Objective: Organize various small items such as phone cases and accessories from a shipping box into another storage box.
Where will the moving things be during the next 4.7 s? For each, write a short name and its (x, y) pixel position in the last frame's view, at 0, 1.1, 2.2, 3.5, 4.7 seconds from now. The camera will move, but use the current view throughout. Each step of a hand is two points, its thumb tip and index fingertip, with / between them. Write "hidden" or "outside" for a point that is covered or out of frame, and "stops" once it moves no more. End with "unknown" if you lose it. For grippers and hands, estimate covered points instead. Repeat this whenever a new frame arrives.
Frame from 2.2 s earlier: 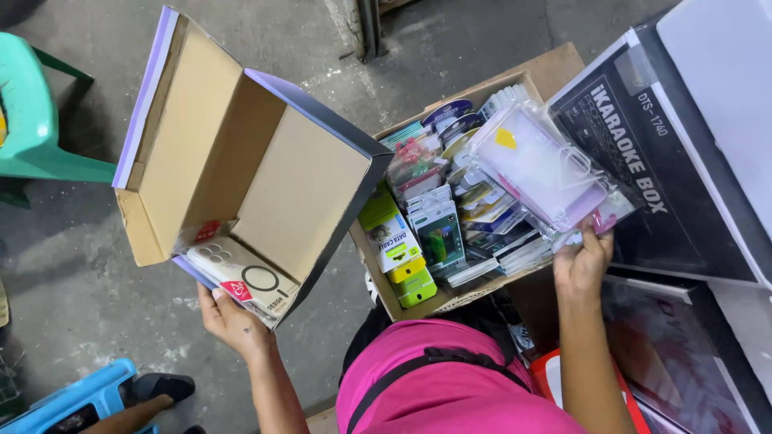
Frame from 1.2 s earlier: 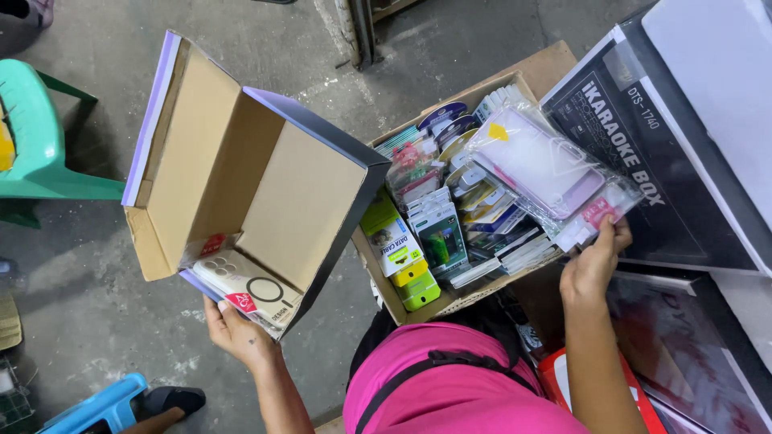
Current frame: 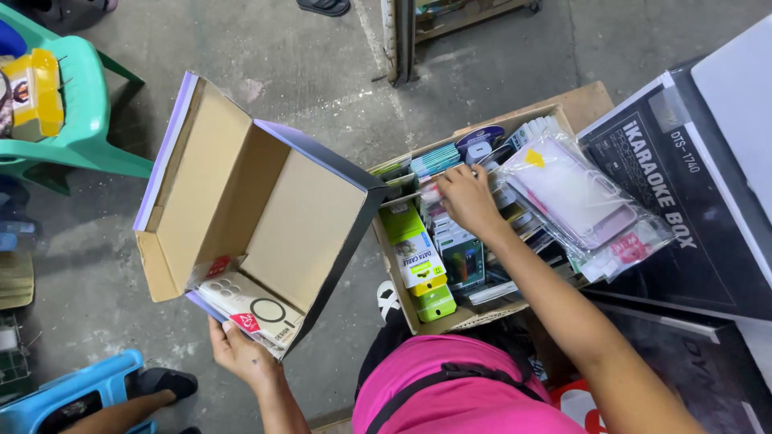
open cardboard shoebox with purple trim: (256, 217) (271, 191) (439, 231) (429, 229) (415, 224)
bagged maroon-edged phone case: hidden (503, 234) (650, 227) (570, 240) (417, 273)
bagged dark green-edged phone case: hidden (496, 218) (586, 162) (573, 209) (573, 209)
left hand: (226, 323)/(217, 301) (228, 303)/(217, 280) (348, 291)/(333, 263) (368, 281)/(332, 254) (447, 338)/(382, 260)
right hand: (448, 203)/(440, 185) (559, 223)/(566, 218) (728, 261)/(756, 240) (661, 276)/(675, 272) (417, 208)/(411, 194)

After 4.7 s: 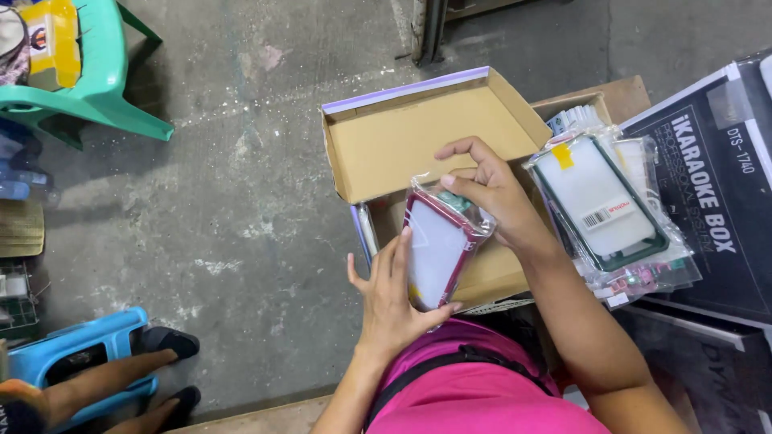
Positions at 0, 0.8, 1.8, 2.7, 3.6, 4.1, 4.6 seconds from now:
bagged maroon-edged phone case: (439, 247) (425, 253) (427, 253) (398, 255) (384, 256) stops
left hand: (462, 316)/(404, 232) (451, 288)/(403, 228) (416, 255)/(380, 220) (386, 266)/(364, 224) (373, 263)/(360, 227) (369, 255)/(373, 227) (385, 262)/(381, 228)
right hand: (446, 180)/(440, 165) (422, 246)/(425, 194) (421, 240)/(422, 217) (378, 222)/(399, 196) (394, 283)/(393, 253) (389, 281)/(383, 257) (399, 282)/(402, 267)

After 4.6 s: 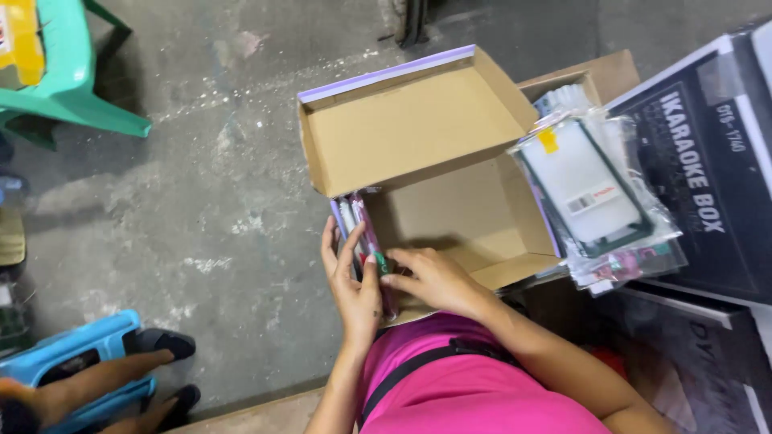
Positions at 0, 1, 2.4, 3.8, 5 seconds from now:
bagged maroon-edged phone case: (374, 253) (362, 240) stops
bagged dark green-edged phone case: (581, 184) (559, 176) (425, 241) (393, 256) (400, 253)
left hand: (370, 259)/(363, 225) (399, 268)/(374, 237) (420, 293)/(408, 258) (375, 257)/(363, 226) (367, 262)/(357, 219)
right hand: (385, 279)/(389, 263) (553, 243)/(602, 166) (413, 243)/(458, 174) (382, 236)/(399, 190) (397, 240)/(412, 228)

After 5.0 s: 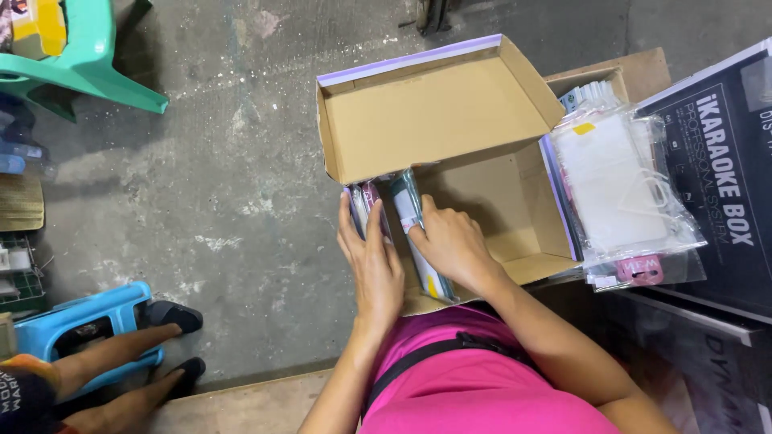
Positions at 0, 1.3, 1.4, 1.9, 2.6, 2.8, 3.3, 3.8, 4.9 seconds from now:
bagged dark green-edged phone case: (420, 236) (406, 237) (406, 235) (403, 237) (395, 227) stops
bagged clear white phone case: (621, 189) (621, 189) (621, 189) (621, 189) (622, 174) (642, 171) (515, 240) (498, 243) (428, 241)
left hand: (383, 244)/(376, 200) (392, 234)/(374, 192) (397, 234)/(374, 191) (398, 240)/(376, 188) (399, 236)/(372, 190) (396, 235)/(370, 192) (426, 248)/(410, 207) (417, 272)/(413, 252) (476, 301)/(438, 274)
right hand: (415, 224)/(431, 213) (395, 207)/(407, 214) (395, 205)/(409, 217) (403, 220)/(412, 219) (619, 221)/(684, 191) (667, 215)/(712, 200) (575, 246)/(573, 220) (655, 209)/(549, 190) (434, 245)/(425, 188)

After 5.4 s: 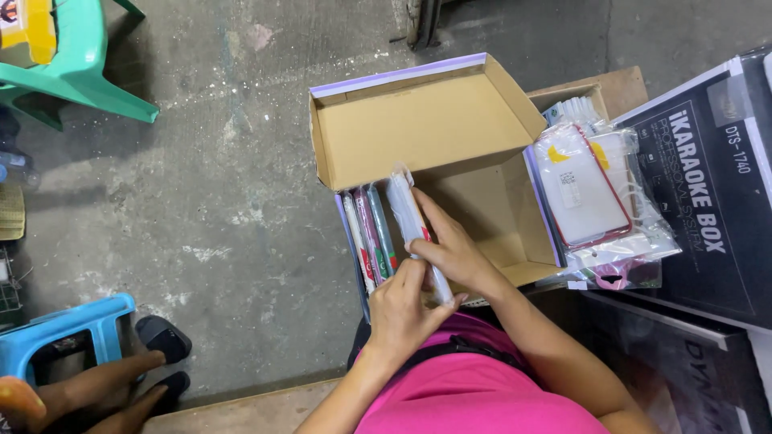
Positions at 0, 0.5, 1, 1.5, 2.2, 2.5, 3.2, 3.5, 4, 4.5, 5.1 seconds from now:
bagged red-edged phone case: (581, 187) (581, 187) (581, 187) (581, 187) (597, 180) (618, 183) (553, 289) (488, 252) (437, 243) (430, 239) (423, 236)
left hand: (464, 295)/(426, 277) (451, 308)/(403, 252) (432, 302)/(390, 228) (423, 290)/(394, 223) (400, 259)/(370, 218) (398, 255)/(376, 218) (453, 311)/(478, 268) (451, 293)/(447, 251) (458, 293)/(416, 239) (452, 286)/(408, 240) (431, 283)/(410, 234)
right hand: (414, 246)/(412, 189) (398, 230)/(409, 189) (397, 220)/(409, 193) (477, 220)/(472, 203) (598, 211)/(635, 194) (632, 210)/(664, 193) (584, 264)/(554, 258) (542, 232)/(508, 182) (423, 242)/(415, 208) (415, 236)/(408, 215) (412, 244)/(409, 219)

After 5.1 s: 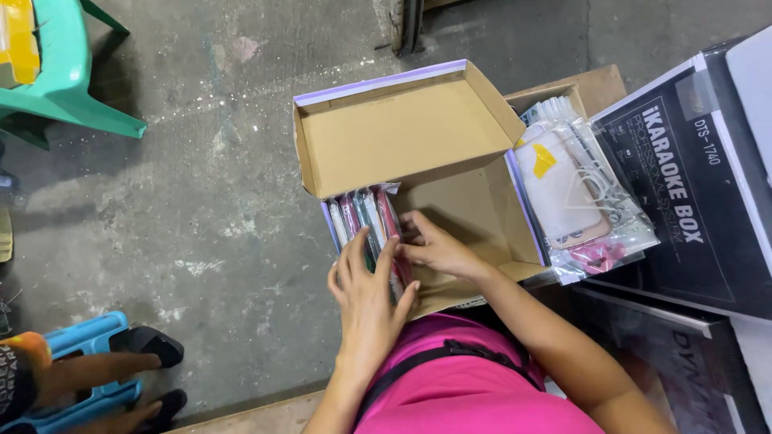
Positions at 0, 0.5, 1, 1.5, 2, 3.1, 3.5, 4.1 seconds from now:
bagged red-edged phone case: (393, 241) (428, 241) (428, 241) (428, 241) (428, 241) (417, 218) (414, 222) (388, 216)
bagged pale pink phone case: (563, 189) (563, 189) (560, 188) (562, 221) (502, 257) (502, 231) (501, 231) (465, 240)
left hand: (414, 286)/(390, 238) (411, 290)/(394, 239) (409, 276)/(388, 233) (424, 273)/(418, 236) (420, 273)/(434, 236) (447, 263)/(464, 227) (436, 282)/(449, 246) (425, 309)/(407, 262)
right hand: (396, 248)/(393, 223) (508, 199)/(510, 194) (592, 210)/(611, 201) (623, 221)/(635, 208) (595, 211)/(536, 204) (513, 211)/(504, 177) (509, 209)/(499, 179) (459, 231)/(451, 191)

